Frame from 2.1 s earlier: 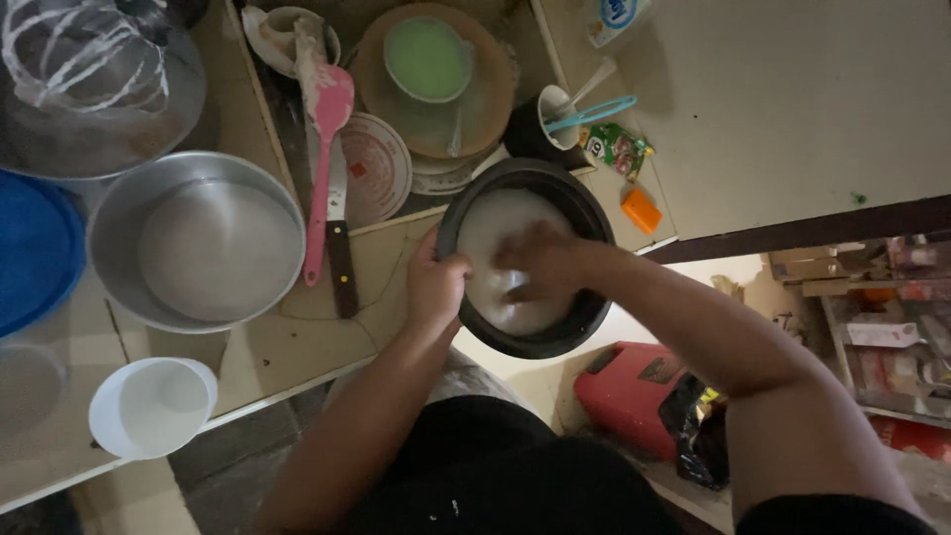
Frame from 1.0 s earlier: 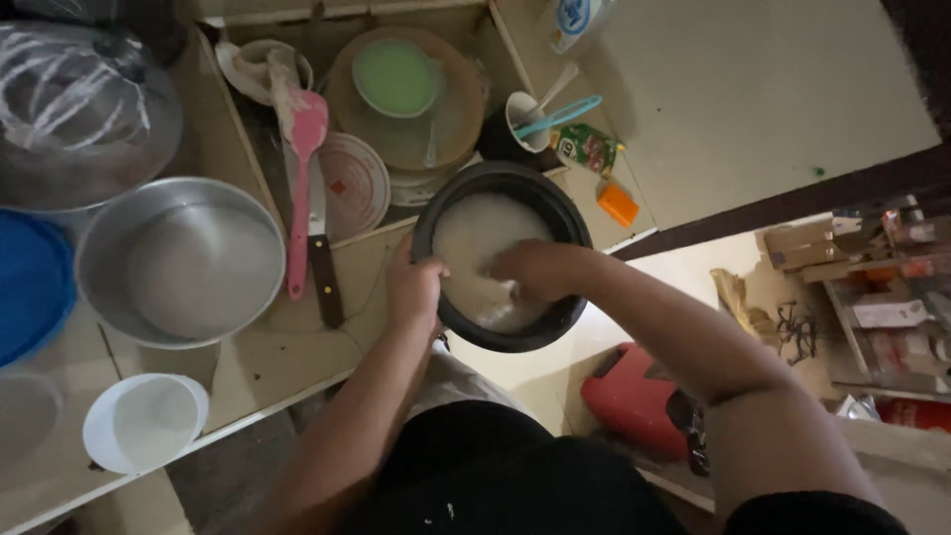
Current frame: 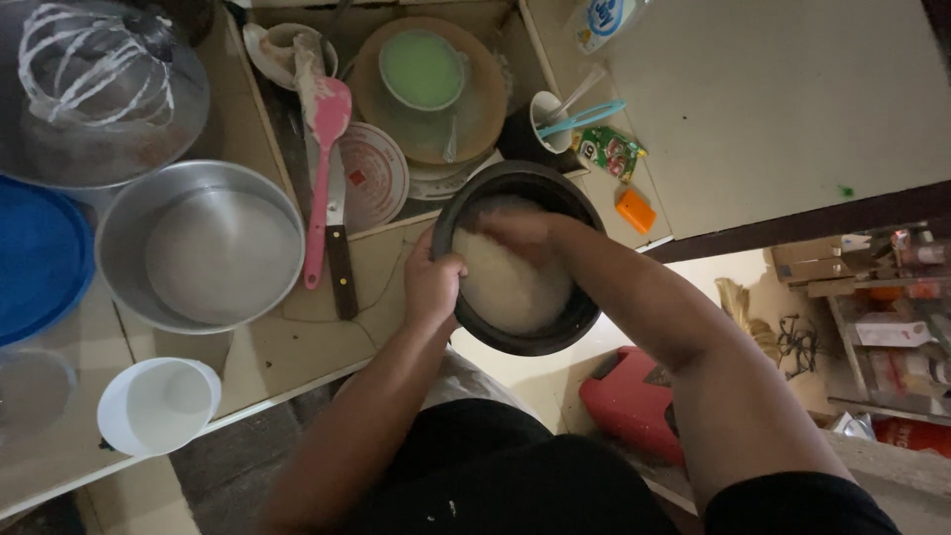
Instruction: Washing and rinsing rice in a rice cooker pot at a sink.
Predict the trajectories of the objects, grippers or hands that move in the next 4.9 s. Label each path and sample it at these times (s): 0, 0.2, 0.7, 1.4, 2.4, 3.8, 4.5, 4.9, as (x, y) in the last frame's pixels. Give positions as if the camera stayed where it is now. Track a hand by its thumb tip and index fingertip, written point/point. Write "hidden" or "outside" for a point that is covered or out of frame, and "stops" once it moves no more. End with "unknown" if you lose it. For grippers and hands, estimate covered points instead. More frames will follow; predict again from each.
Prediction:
right hand: (481, 220)/(473, 230) (486, 266)/(480, 262) (501, 262)/(529, 262) (510, 228)/(491, 216) (524, 315)/(504, 260) (490, 314)/(468, 252) (505, 280)/(508, 248) (500, 305)/(473, 258)

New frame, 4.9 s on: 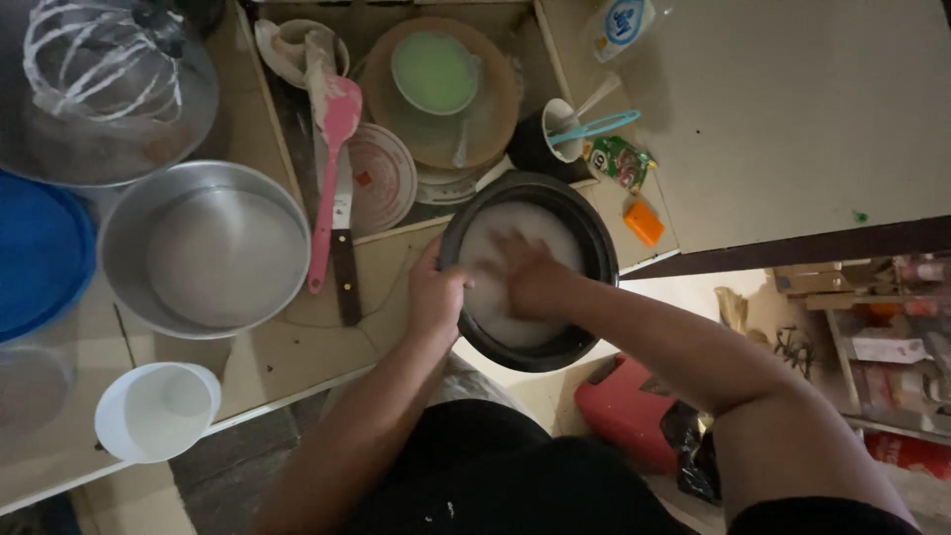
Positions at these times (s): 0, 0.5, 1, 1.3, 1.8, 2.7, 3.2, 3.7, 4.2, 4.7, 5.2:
dark rice cooker pot with rice: (529, 270) (528, 274) (527, 271) (524, 272) (526, 274) (527, 270) (511, 264) (431, 146) (351, 120) (345, 119) (337, 113)
left hand: (468, 275)/(468, 232) (467, 280)/(466, 237) (466, 274)/(464, 230) (464, 272)/(465, 231) (466, 273)/(464, 230) (469, 270)/(473, 233) (450, 267)/(447, 224) (363, 186)/(343, 113) (302, 168)/(254, 59) (300, 166)/(253, 69) (304, 153)/(256, 64)
right hand: (501, 314)/(476, 267) (507, 273)/(516, 261) (522, 328)/(505, 276) (511, 312)/(474, 277) (509, 289)/(506, 273) (511, 300)/(505, 273) (534, 288)/(515, 262) (549, 77)/(521, 62) (438, 68)/(395, 76) (432, 83)/(397, 92) (416, 88)/(385, 93)

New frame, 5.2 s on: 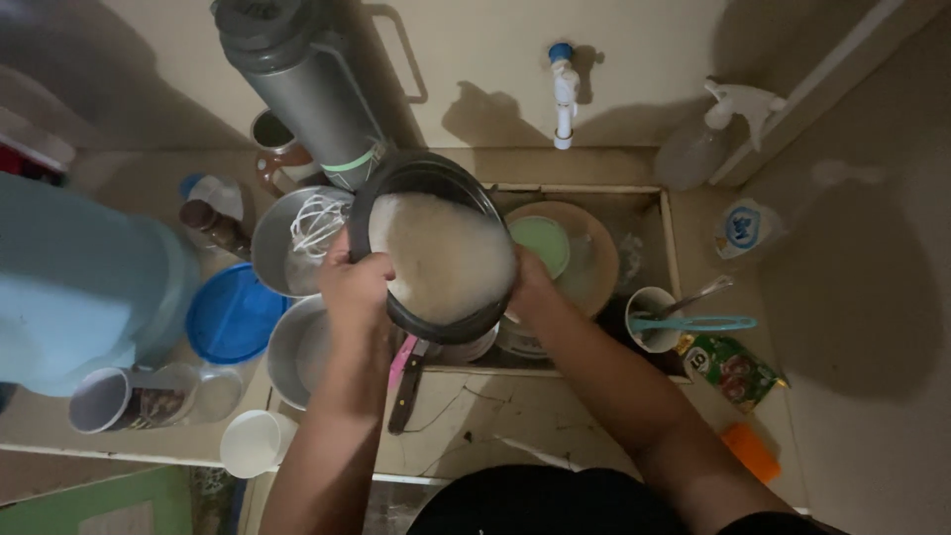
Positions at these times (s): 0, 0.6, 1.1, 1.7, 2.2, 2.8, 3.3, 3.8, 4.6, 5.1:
dark rice cooker pot with rice: (432, 248) (433, 243) (433, 237) (420, 238) (485, 287) (510, 284) (445, 286) (445, 292) (443, 289) (425, 279)
left hand: (388, 263)/(379, 219) (388, 258)/(378, 202) (391, 258)/(386, 199) (368, 280)/(346, 229) (431, 323)/(449, 291) (441, 316)/(444, 295) (401, 321)/(386, 265) (417, 325)/(400, 281) (429, 327)/(397, 272) (365, 322)/(345, 275)
right hand: (502, 241)/(483, 242) (501, 238)/(483, 240) (501, 239)/(482, 238) (535, 217)/(498, 225) (533, 227)/(523, 259) (595, 244)/(572, 254) (534, 261)/(510, 259) (523, 266)/(494, 268) (513, 280)/(489, 279) (522, 239)/(496, 243)

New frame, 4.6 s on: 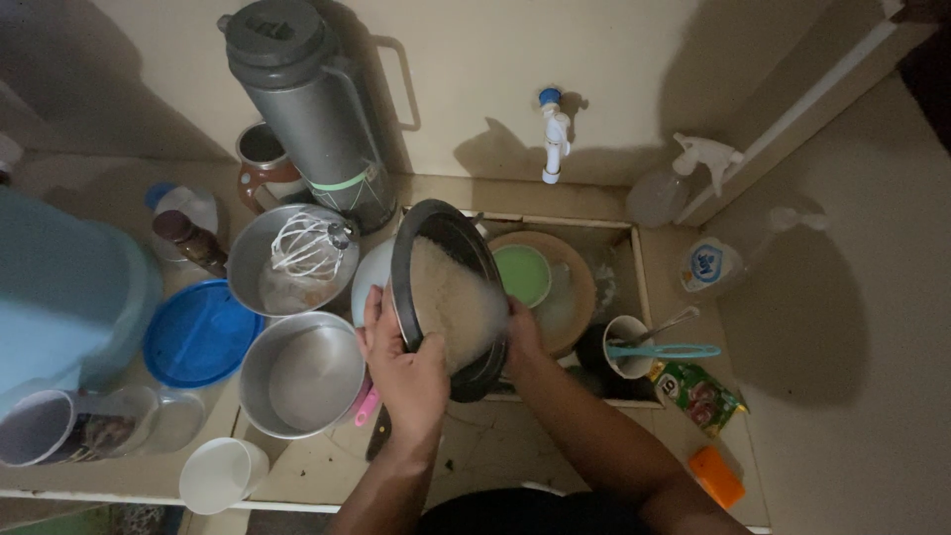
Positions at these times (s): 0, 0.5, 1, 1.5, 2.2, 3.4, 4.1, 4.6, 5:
dark rice cooker pot with rice: (440, 300) (422, 289) (476, 297) (502, 317) (507, 231) (569, 214) (558, 200) (552, 204) (564, 221)
white plastic faucet handle: (559, 128) (559, 128) (559, 128) (559, 128) (594, 124) (607, 102) stops
left hand: (431, 334)/(402, 279) (366, 329)/(347, 282) (397, 341)/(402, 303) (424, 346)/(421, 293) (452, 227)/(450, 202) (501, 209)/(507, 176) (495, 203)/(498, 169) (491, 211)/(495, 178) (501, 222)/(502, 191)
right hand: (505, 295)/(480, 293) (515, 255)/(489, 258) (587, 203)/(553, 203) (595, 241)/(555, 240) (610, 120)/(604, 102) (638, 191)/(640, 175) (626, 178)/(627, 171) (624, 176)/(628, 167) (625, 191)/(625, 186)

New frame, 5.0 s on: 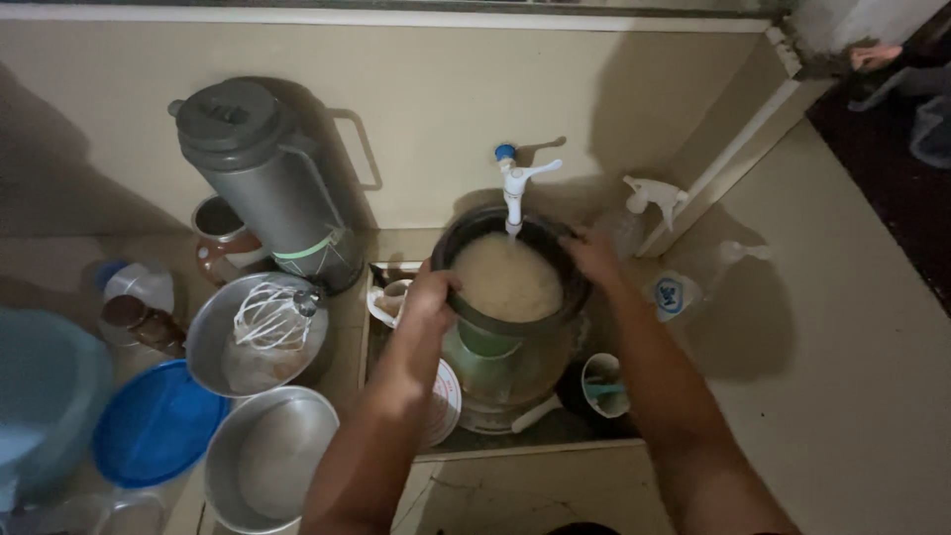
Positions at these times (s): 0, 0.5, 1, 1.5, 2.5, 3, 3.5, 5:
dark rice cooker pot with rice: (510, 273) (507, 271) (497, 277) (446, 303) (400, 327) (399, 330) (397, 331) (390, 329)
left hand: (451, 281)/(448, 252) (447, 278)/(445, 255) (442, 280)/(443, 255) (385, 311)/(380, 279) (356, 341)/(348, 302) (359, 343)/(351, 299) (358, 342)/(338, 297) (348, 355)/(326, 311)
right hand: (559, 241)/(559, 236) (555, 240)/(558, 238) (551, 241)/(551, 231) (521, 262)/(503, 265) (478, 303)/(453, 303) (475, 319)/(450, 319) (464, 327)/(440, 324) (460, 315)/(438, 318)

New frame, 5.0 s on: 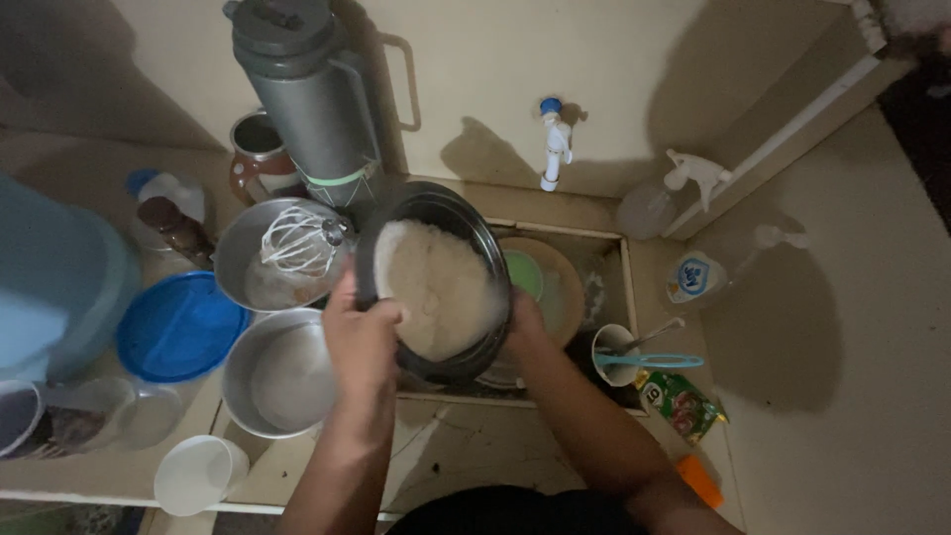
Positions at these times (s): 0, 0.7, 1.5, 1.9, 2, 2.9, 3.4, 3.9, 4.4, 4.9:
dark rice cooker pot with rice: (432, 284) (504, 280) (475, 296) (475, 296) (472, 297) (468, 295) (469, 294) (471, 293) (470, 291) (482, 284)
left hand: (391, 307)/(373, 257) (440, 320)/(460, 289) (431, 314)/(421, 275) (447, 321)/(428, 269) (446, 322)/(424, 267) (463, 328)/(430, 263) (467, 334)/(434, 264) (472, 338)/(438, 264) (470, 332)/(432, 265) (416, 329)/(413, 300)
right hand: (504, 280)/(480, 279) (544, 240)/(551, 262) (562, 281)/(543, 283) (551, 288)/(525, 286) (549, 289)/(519, 287) (539, 298)/(514, 296) (519, 292)/(487, 282) (517, 286)/(481, 280) (517, 286)/(487, 279) (556, 239)/(539, 242)

